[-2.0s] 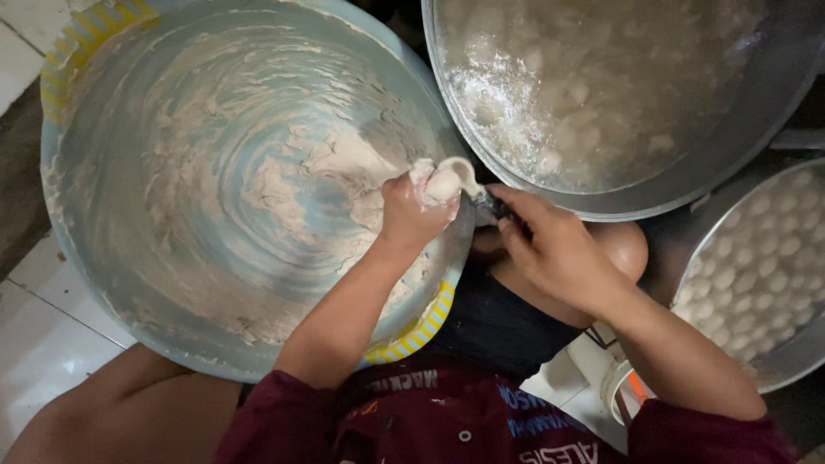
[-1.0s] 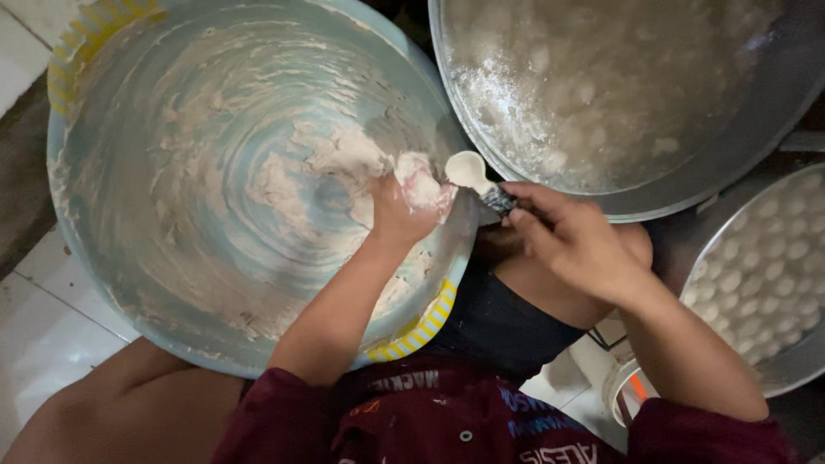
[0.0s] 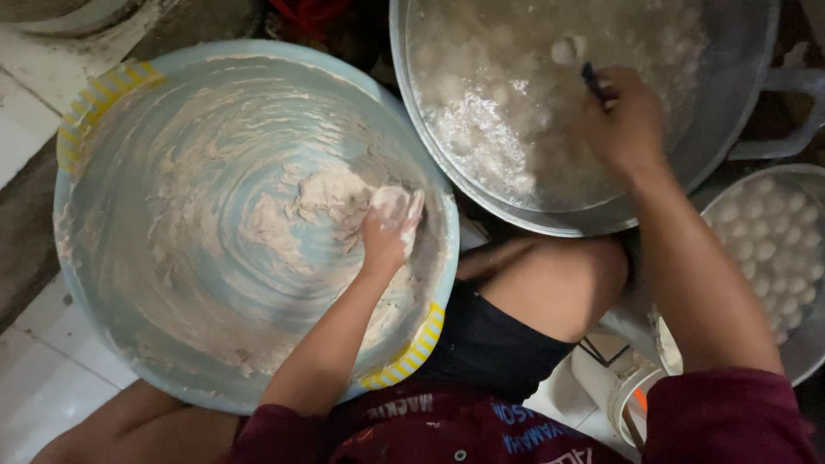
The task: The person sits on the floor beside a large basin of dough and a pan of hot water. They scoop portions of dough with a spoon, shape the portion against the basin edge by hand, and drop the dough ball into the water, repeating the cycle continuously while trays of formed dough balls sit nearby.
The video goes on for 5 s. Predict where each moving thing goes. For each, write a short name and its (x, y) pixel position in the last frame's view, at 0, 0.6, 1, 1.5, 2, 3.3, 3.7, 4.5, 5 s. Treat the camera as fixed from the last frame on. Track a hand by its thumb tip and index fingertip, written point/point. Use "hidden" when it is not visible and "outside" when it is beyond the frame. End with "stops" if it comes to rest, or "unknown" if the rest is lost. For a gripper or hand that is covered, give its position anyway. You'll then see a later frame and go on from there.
white scoop spoon with dark handle: (585, 71) (453, 222) (542, 123) (486, 198) (498, 189) (472, 217) (624, 117) (486, 214) (662, 109)
lump of pale sticky dough: (391, 205) (413, 203) (381, 203) (415, 208) (341, 183) (388, 191) (390, 202) (371, 198) (406, 203)
left hand: (413, 206)/(404, 194) (443, 209)/(436, 202) (413, 202)/(392, 203) (443, 204)/(426, 201) (387, 197)/(368, 192) (422, 207)/(414, 205) (419, 203)/(409, 214) (416, 211)/(402, 223) (425, 210)/(420, 199)
right hand: (592, 95)/(602, 72) (480, 246)/(466, 215) (558, 162)/(549, 124) (519, 224)/(507, 190) (527, 211)/(508, 191) (502, 239)/(487, 216) (630, 146)/(636, 114) (520, 234)/(504, 207) (663, 147)/(662, 122)

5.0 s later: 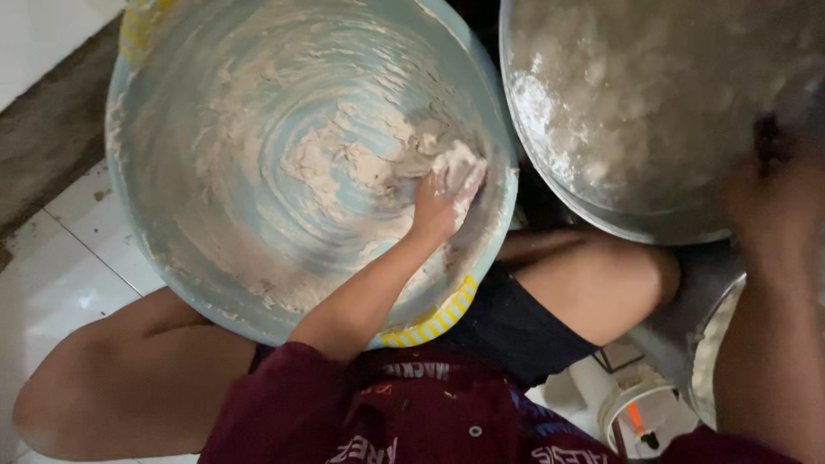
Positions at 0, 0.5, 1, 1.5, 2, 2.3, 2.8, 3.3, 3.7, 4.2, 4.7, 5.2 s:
white scoop spoon with dark handle: (767, 126) (526, 215) (662, 157) (575, 200) (540, 197) (739, 127) (641, 176) (513, 224) (696, 165) (537, 212) (591, 178) (764, 123)
lump of pale sticky dough: (455, 170) (476, 192) (426, 162) (467, 189) (380, 145) (339, 160) (463, 177) (476, 187) (429, 162) (475, 192) (409, 120) (446, 161)
left hand: (474, 181)/(471, 169) (502, 204)/(496, 191) (461, 170)/(438, 165) (496, 184)/(486, 189) (410, 173)/(402, 165) (366, 148)/(345, 153) (489, 176)/(482, 178) (493, 203)/(491, 192) (463, 174)/(440, 165) (502, 201)/(496, 184) (454, 155)/(434, 157) (473, 160)/(463, 160)
right hand: (753, 168)/(762, 141) (542, 249)/(537, 210) (656, 200)/(664, 157) (594, 234)/(592, 195) (567, 228)/(557, 192) (731, 165)/(748, 138) (643, 215)/(646, 195) (535, 254)/(523, 225) (683, 201)/(701, 166) (558, 248)/(557, 208) (609, 207)/(602, 179) (735, 170)/(754, 142)

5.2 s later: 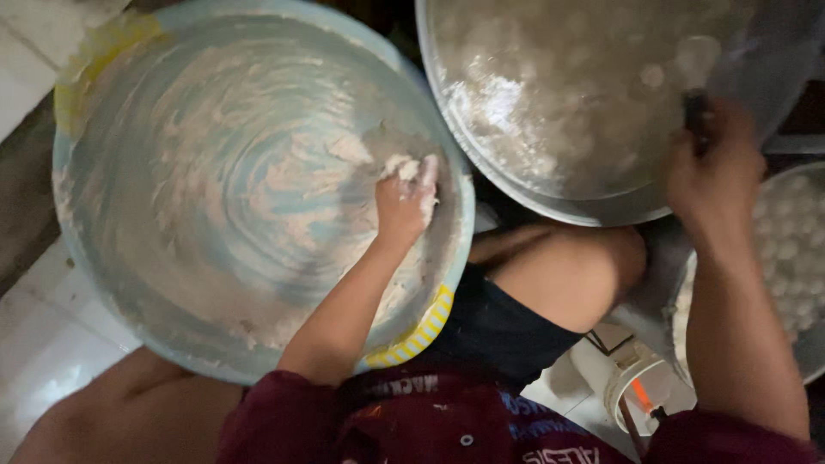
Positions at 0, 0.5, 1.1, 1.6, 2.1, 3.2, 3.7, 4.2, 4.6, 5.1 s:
white scoop spoon with dark handle: (695, 93) (477, 215) (632, 137) (483, 219) (634, 121) (490, 205) (656, 97) (497, 204) (486, 205) (662, 103)
lump of pale sticky dough: (407, 174) (439, 193) (405, 184) (445, 194) (389, 164) (351, 166) (401, 178) (435, 201) (395, 169) (410, 184)
left hand: (434, 169)/(424, 170) (459, 202)/(452, 196) (435, 182)/(423, 195) (469, 210)/(462, 197) (414, 159)/(388, 160) (385, 197)/(372, 192) (427, 186)/(423, 166) (464, 196)/(449, 201) (442, 193)/(429, 182) (442, 182)/(428, 194)
right hand: (678, 141)/(690, 112) (501, 245)/(491, 208) (629, 169)/(639, 137) (503, 247)/(491, 208) (630, 157)/(632, 131) (523, 227)/(506, 197) (664, 132)/(682, 103) (525, 239)/(516, 205) (515, 229)/(501, 205) (658, 134)/(668, 112)

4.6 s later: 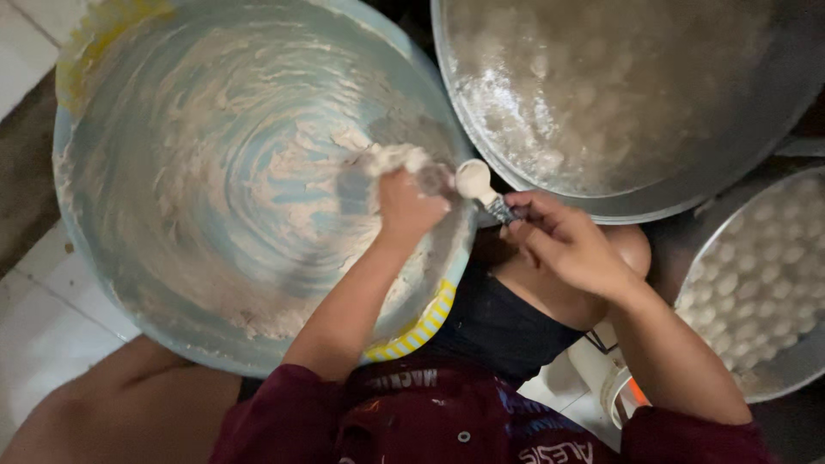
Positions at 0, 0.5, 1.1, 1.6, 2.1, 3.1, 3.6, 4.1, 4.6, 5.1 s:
white scoop spoon with dark handle: (491, 200) (674, 101) (478, 214) (529, 142) (578, 105) (627, 63) (518, 180) (485, 189) (686, 39) (478, 203)
lump of pale sticky dough: (400, 161) (415, 176) (443, 189) (394, 180) (417, 172) (402, 162) (428, 184) (402, 160) (409, 176) (441, 190)
left hand: (447, 186)/(433, 175) (447, 176)/(432, 187) (463, 200)/(458, 191) (421, 192)/(406, 186) (450, 174)/(443, 178) (424, 156)/(404, 151) (457, 177)/(439, 184) (440, 183)/(422, 180) (440, 177)/(429, 182) (463, 198)/(455, 185)
right hand: (519, 225)/(506, 200) (669, 133)/(680, 111) (500, 243)/(488, 210) (541, 176)/(531, 144) (581, 149)/(591, 127) (625, 99)/(630, 72) (558, 208)/(546, 177) (521, 213)/(502, 182) (669, 79)/(672, 51) (501, 235)/(489, 198)

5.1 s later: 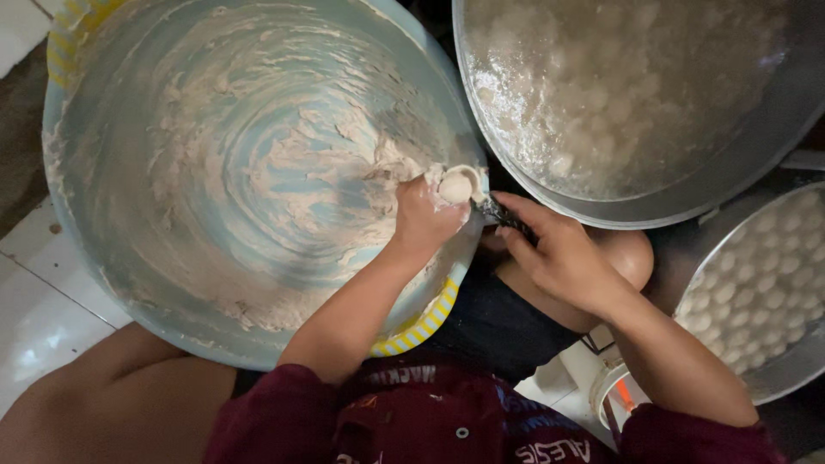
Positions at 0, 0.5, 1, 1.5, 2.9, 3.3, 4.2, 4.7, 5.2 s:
white scoop spoon with dark handle: (483, 201) (577, 93) (625, 77) (489, 199) (492, 210) (669, 143) (524, 207) (671, 162) (505, 218)
lump of pale sticky dough: (445, 186) (393, 179) (429, 165) (455, 168) (417, 167) (408, 174) (397, 155) (416, 171) (462, 200)
left hand: (467, 194)/(460, 181) (412, 180)/(397, 169) (458, 168)/(447, 166) (475, 194)/(463, 177) (452, 187)/(444, 179) (437, 177)/(428, 185) (439, 177)/(427, 171) (452, 176)/(437, 175) (482, 214)/(472, 202)
right hand: (506, 234)/(495, 196) (581, 137)/(576, 103) (618, 129)/(623, 108) (515, 222)/(497, 193) (518, 239)/(502, 210) (662, 183)/(675, 149) (547, 236)/(532, 213) (676, 189)/(691, 164) (518, 256)/(520, 210)

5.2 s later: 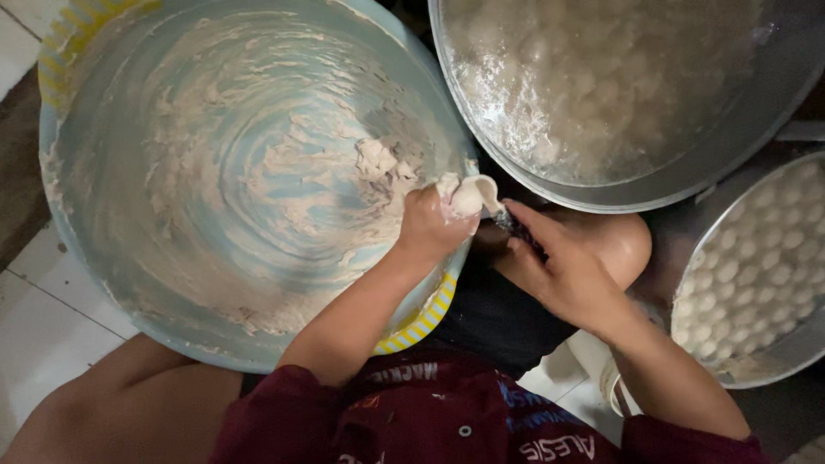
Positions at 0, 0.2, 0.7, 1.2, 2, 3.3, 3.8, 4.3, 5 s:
white scoop spoon with dark handle: (498, 210) (491, 219) (644, 152) (654, 148) (598, 191) (629, 162) (574, 186) (486, 217) (597, 171)
lump of pale sticky dough: (456, 195) (453, 185) (400, 183) (435, 185) (398, 182) (397, 175) (437, 188) (446, 182) (426, 169)
left hand: (477, 208)/(467, 196) (468, 207)/(459, 190) (424, 190)/(424, 173) (462, 188)/(453, 188) (425, 179)/(416, 172) (412, 160)/(403, 163) (460, 185)/(446, 184) (454, 200)/(451, 187) (452, 184)/(445, 174)
right hand: (513, 247)/(512, 201) (511, 251)/(500, 216) (646, 187)/(659, 160) (645, 194)/(655, 175) (602, 220)/(606, 182) (626, 199)/(636, 162) (587, 215)/(591, 197) (512, 244)/(497, 218) (588, 201)/(598, 175)

